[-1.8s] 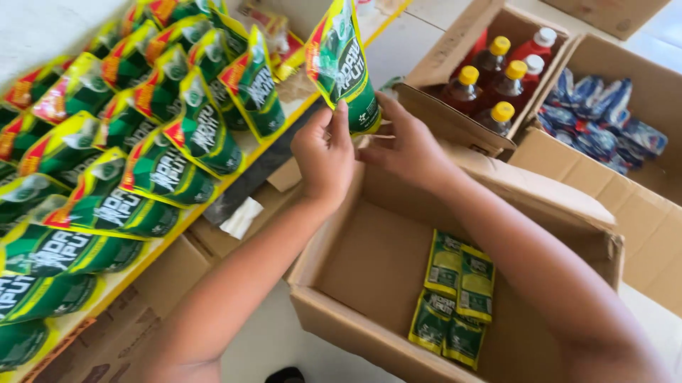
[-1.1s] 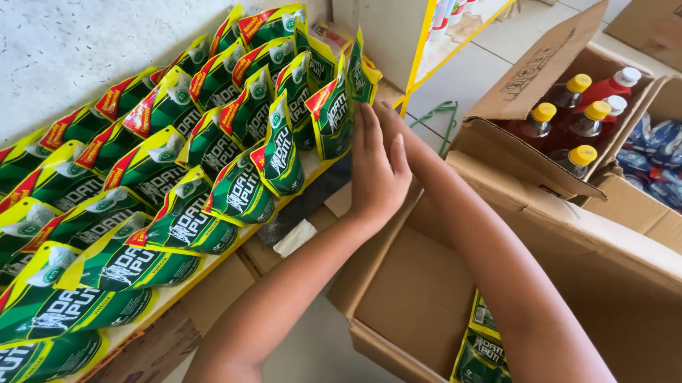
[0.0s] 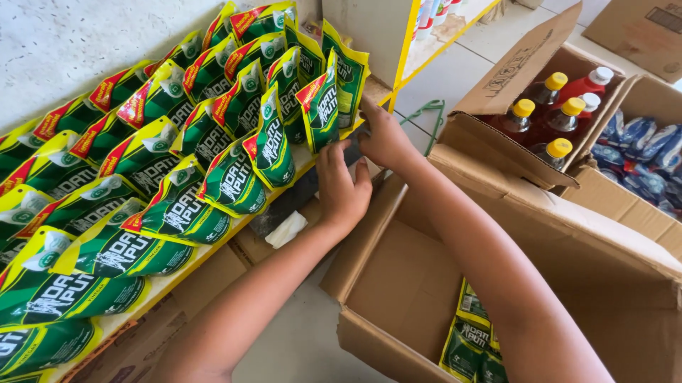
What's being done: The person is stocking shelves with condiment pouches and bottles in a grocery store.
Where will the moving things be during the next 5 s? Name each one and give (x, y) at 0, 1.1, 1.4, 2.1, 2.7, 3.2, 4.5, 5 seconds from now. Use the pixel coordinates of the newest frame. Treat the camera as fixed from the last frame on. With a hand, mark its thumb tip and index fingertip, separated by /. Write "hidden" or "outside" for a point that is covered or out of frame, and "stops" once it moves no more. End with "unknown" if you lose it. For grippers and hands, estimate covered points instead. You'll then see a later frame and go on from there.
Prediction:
green Datu Puti vinegar pouch: (472, 301) (464, 278) (470, 287) (498, 286) (496, 198) (387, 71) (334, 53) (334, 53)
left hand: (361, 161)/(350, 142) (458, 267)/(446, 280) (464, 297)/(457, 297) (496, 284)/(474, 265) (477, 218)/(474, 208) (381, 96)/(377, 95) (392, 108)/(349, 96) (407, 107)/(388, 98)
right hand: (361, 135)/(356, 99) (479, 300)/(475, 296) (473, 299)/(473, 299) (493, 272)/(486, 278) (525, 192)/(493, 186) (397, 112)/(401, 88) (354, 108)/(364, 93) (406, 114)/(406, 99)

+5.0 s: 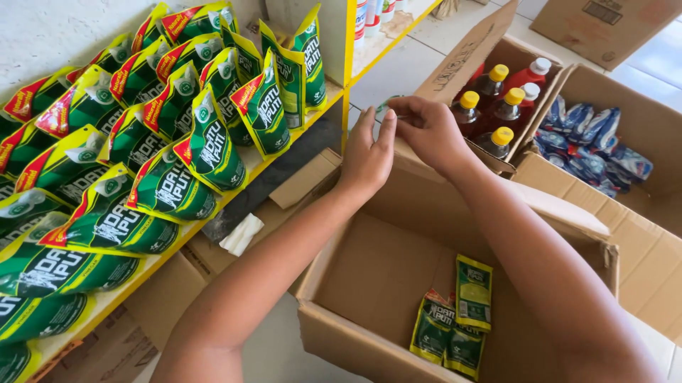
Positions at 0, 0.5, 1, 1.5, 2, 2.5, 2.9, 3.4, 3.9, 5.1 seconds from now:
green Datu Puti vinegar pouch: (309, 59) (321, 53) (323, 62) outside outside outside outside outside outside hidden
left hand: (391, 113)/(370, 104) (346, 97)/(330, 95) (353, 91)/(321, 99) (350, 39)/(295, 31) outside outside outside outside/(214, 9) outside (510, 174)/(505, 204)
right hand: (390, 120)/(389, 104) (343, 86)/(342, 67) (332, 77)/(330, 70) (326, 13)/(327, 18) outside outside outside (272, 17)/outside (298, 20)/(286, 9) (522, 234)/(501, 230)

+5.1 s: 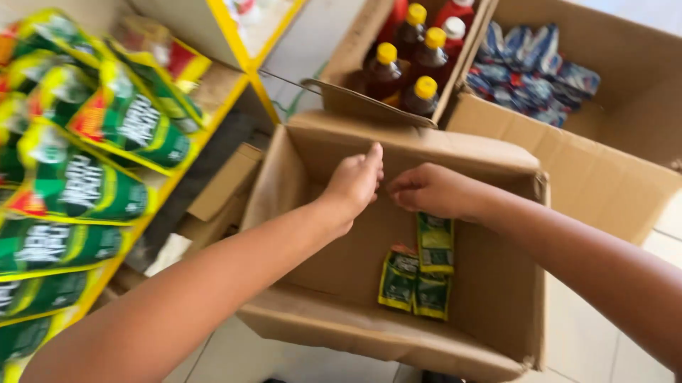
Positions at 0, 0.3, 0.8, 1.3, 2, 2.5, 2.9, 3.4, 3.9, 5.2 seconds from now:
green Datu Puti vinegar pouch: (435, 242) (436, 235) (429, 242) (381, 205) (143, 113) outside outside outside outside hidden
left hand: (376, 147)/(380, 173) (404, 218)/(403, 227) (421, 239)/(416, 243) (389, 201)/(386, 204) (184, 137)/(194, 146) outside outside/(29, 6) outside/(50, 14) outside/(49, 7) (391, 237)/(387, 239)
right hand: (395, 200)/(383, 197) (436, 240)/(436, 241) (439, 265)/(436, 259) (398, 232)/(392, 225) (215, 191)/(213, 114) (155, 36)/outside (101, 30)/outside (119, 34)/outside (134, 35)/(141, 30) (408, 247)/(401, 243)

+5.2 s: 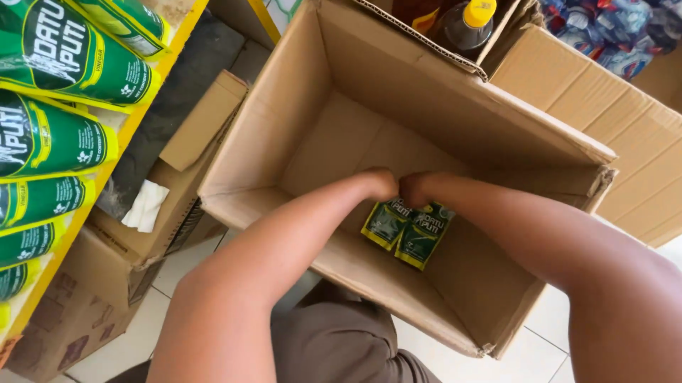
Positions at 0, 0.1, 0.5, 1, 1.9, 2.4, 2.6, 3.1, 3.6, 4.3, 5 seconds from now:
green Datu Puti vinegar pouch: (386, 222) (389, 221) (393, 218) (394, 144) (284, 88) outside outside outside outside outside outside
left hand: (392, 195)/(387, 196) (388, 200)/(383, 198) (397, 217)/(387, 206) (386, 174)/(385, 165) (301, 114)/(298, 104) outside outside outside outside outside outside
right hand: (409, 210)/(402, 203) (408, 206)/(401, 198) (396, 188)/(406, 191) (393, 144)/(388, 147) (349, 151)/(336, 109) outside outside outside outside outside outside

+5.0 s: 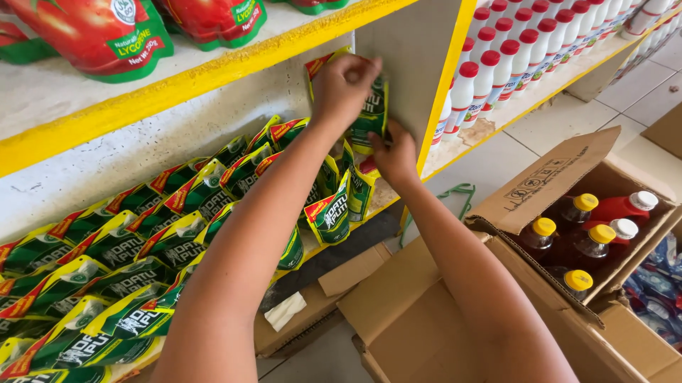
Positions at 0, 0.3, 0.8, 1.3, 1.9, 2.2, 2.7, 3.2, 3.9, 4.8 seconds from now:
green Datu Puti vinegar pouch: (368, 112) (365, 109) (352, 89) (336, 95) stops
green Datu Puti vinegar pouch: outside outside outside outside outside outside outside outside outside (417, 152)
left hand: (374, 65)/(361, 74) (350, 77)/(347, 78) (349, 101)/(327, 59) (446, 162)/(441, 168) outside outside outside outside outside (415, 144)/(405, 147)
right hand: (366, 140)/(372, 128) (375, 130)/(374, 120) (366, 137)/(375, 129) (431, 193)/(426, 182) outside outside outside outside outside/(532, 356) (436, 182)/(431, 171)

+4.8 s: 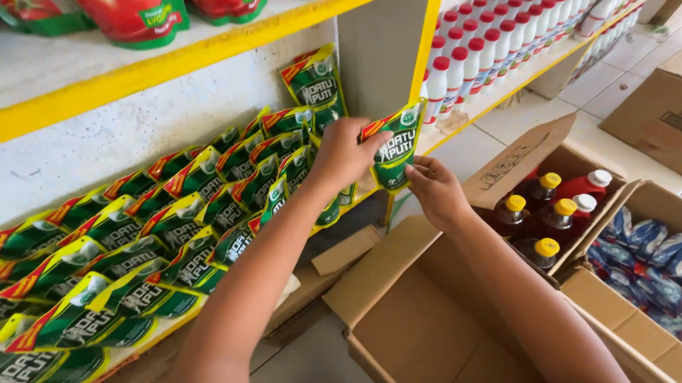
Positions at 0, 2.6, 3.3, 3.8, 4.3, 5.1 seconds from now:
green Datu Puti vinegar pouch: (393, 146) (356, 124) stops
cardboard box of condiment bottles: (546, 207) (546, 207) (546, 207) (548, 234) (554, 222) (559, 237)
left hand: (391, 135)/(383, 138) (454, 236)/(455, 221) outside/(571, 358) outside outside outside
right hand: (410, 169)/(406, 162) (665, 351)/(678, 324) (490, 272)/(488, 231) (494, 248)/(492, 229) (499, 270)/(507, 220) (494, 252)/(497, 243)

